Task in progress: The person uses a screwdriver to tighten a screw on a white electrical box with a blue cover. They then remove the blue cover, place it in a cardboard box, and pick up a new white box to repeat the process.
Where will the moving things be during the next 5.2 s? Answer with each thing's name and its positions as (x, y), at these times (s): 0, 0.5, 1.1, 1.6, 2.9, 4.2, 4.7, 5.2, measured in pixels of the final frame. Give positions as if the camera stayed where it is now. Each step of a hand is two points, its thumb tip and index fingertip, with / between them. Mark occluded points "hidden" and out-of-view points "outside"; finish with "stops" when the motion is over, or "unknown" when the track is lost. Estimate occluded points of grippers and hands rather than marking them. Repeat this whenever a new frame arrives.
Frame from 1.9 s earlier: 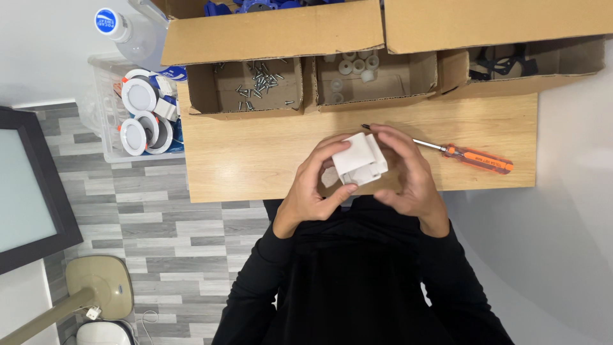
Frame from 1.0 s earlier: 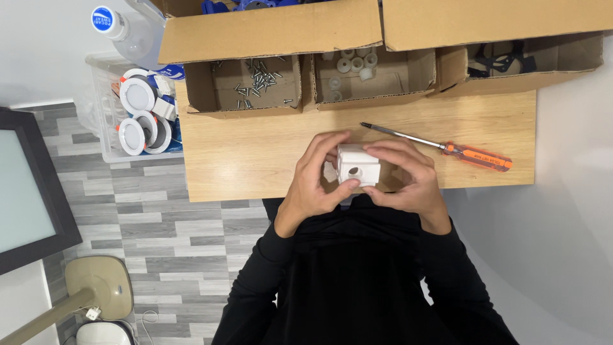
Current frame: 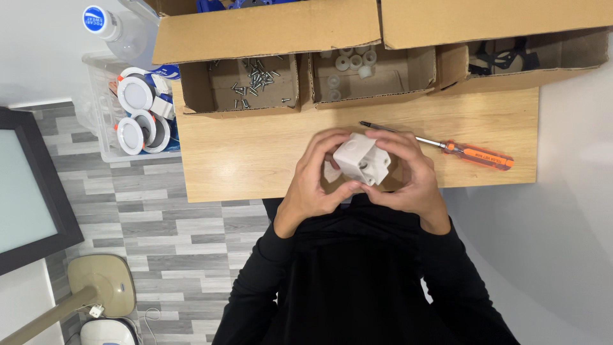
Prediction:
empty white electrical box: (361, 159) (363, 157) (355, 161) (405, 133) outside stops
left hand: (363, 185)/(349, 135) (354, 182)/(344, 136) (339, 163)/(358, 162) (349, 165)/(352, 140) (341, 188)/(346, 174) (311, 53)/(295, 31) (256, 64)/(246, 54) (187, 116)/(176, 108)
right hand: (358, 184)/(376, 139) (373, 196)/(382, 132) (360, 182)/(374, 134) (408, 159)/(434, 104) (550, 30)/outside (399, 173)/(390, 171) (364, 164)/(353, 165) (319, 170)/(308, 171)

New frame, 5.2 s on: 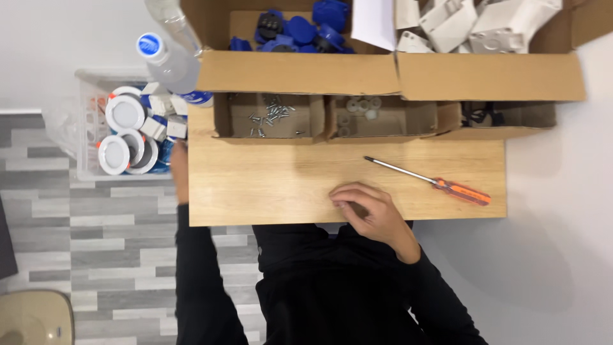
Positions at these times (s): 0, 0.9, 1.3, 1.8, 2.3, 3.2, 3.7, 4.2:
white electrical box with blue cover: hidden (329, 211) (343, 199) (339, 194) (339, 196) (336, 197) (336, 195) (340, 202)
round white threaded plug: hidden (337, 187) (353, 183) (350, 192) (350, 192) (346, 193) (343, 193) hidden
left hand: (192, 150)/(182, 142) (327, 229)/(321, 188) (340, 218)/(340, 183) (347, 196)/(354, 184) (357, 195)/(352, 185) (353, 203)/(340, 195) (344, 199)/(351, 184) (352, 206)/(360, 200)
right hand: (340, 200)/(329, 200) (348, 206)/(341, 180) (348, 208)/(351, 172) (343, 207)/(348, 174) (342, 206)/(347, 176) (341, 206)/(346, 175) (341, 207)/(350, 173) (343, 206)/(352, 171)

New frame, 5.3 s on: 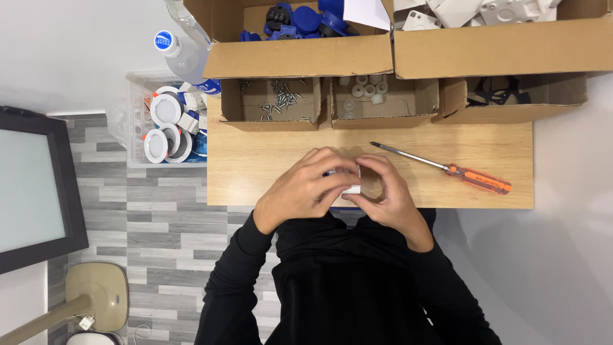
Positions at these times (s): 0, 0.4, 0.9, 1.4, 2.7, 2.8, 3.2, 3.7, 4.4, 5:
white electrical box with blue cover: (342, 183) (343, 184) (343, 182) (342, 183) (341, 184) (341, 187) (330, 170) (333, 162) (338, 162) (340, 165)
orange-handled screwdriver: (448, 169) (448, 169) (448, 169) (448, 169) (448, 169) (448, 169) (447, 170) (458, 181) (441, 190) (438, 192)
left hand: (349, 183)/(360, 184) (352, 188)/(364, 183) (354, 184)/(361, 179) (361, 186)/(353, 169) (345, 202)/(361, 194) (337, 202)/(351, 195) (323, 197)/(341, 165) (345, 180)/(333, 151) (352, 178)/(337, 150) (354, 182)/(340, 155)
right hand: (346, 194)/(359, 158) (347, 194)/(359, 159) (345, 194)/(358, 159) (345, 195)/(357, 160) (416, 189)/(433, 172) (446, 185)/(467, 170) (462, 181)/(478, 171) (485, 196)/(500, 187) (481, 195)/(482, 187) (470, 196)/(468, 187)

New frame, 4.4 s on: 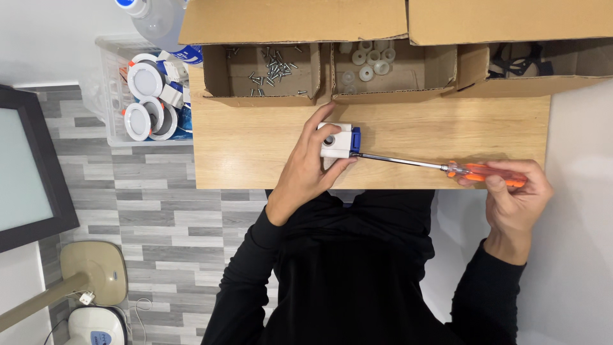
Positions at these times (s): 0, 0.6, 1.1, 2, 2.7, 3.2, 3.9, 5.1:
right hand: (491, 175)/(492, 166) (478, 176)/(476, 166) (486, 174)/(476, 161) (471, 180)/(481, 157) (471, 181)/(477, 169) (484, 169)/(470, 171) (482, 179)/(473, 168) (474, 190)/(486, 178)

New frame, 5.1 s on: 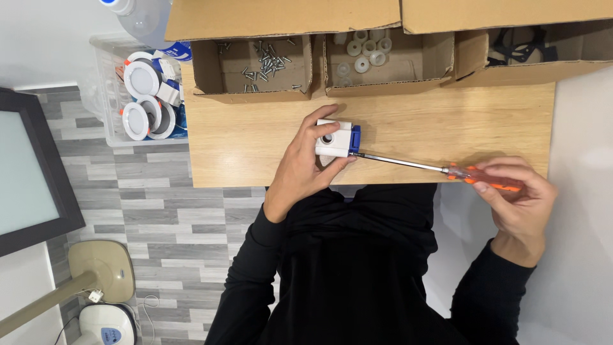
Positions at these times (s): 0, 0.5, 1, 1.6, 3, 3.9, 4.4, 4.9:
white electrical box with blue cover: (337, 138) (338, 139) (339, 138) (339, 139) (338, 142) (341, 148) (340, 152) (341, 154)
orange-handled screwdriver: (447, 171) (447, 175) (448, 171) (455, 172) (488, 156) (466, 161) (455, 166) (454, 166)
left hand: (355, 157)/(337, 126) (355, 157)/(339, 127) (356, 157)/(340, 125) (357, 159)/(340, 125) (294, 85)/(280, 75) (358, 162)/(352, 143) (360, 165)/(353, 145) (358, 166)/(355, 147)
right hand: (475, 184)/(488, 171) (474, 180)/(481, 168) (488, 174)/(481, 163) (479, 190)/(495, 187) (541, 171)/(537, 162) (526, 167)/(523, 158) (512, 170)/(512, 162) (509, 168)/(509, 162)

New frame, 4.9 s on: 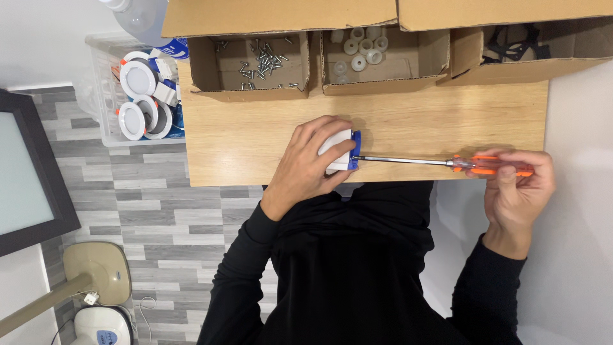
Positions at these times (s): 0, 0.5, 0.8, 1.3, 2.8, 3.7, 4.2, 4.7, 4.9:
orange-handled screwdriver: (451, 163) (450, 164) (446, 169) (445, 167) (445, 171) stops
right hand: (506, 164)/(506, 158) (503, 163)/(502, 157) (487, 164)/(487, 169) (473, 181)/(490, 172) (487, 171)/(484, 157) (481, 163)/(472, 169) (489, 165)/(474, 160) (473, 190)/(483, 166) (486, 166)/(474, 164)

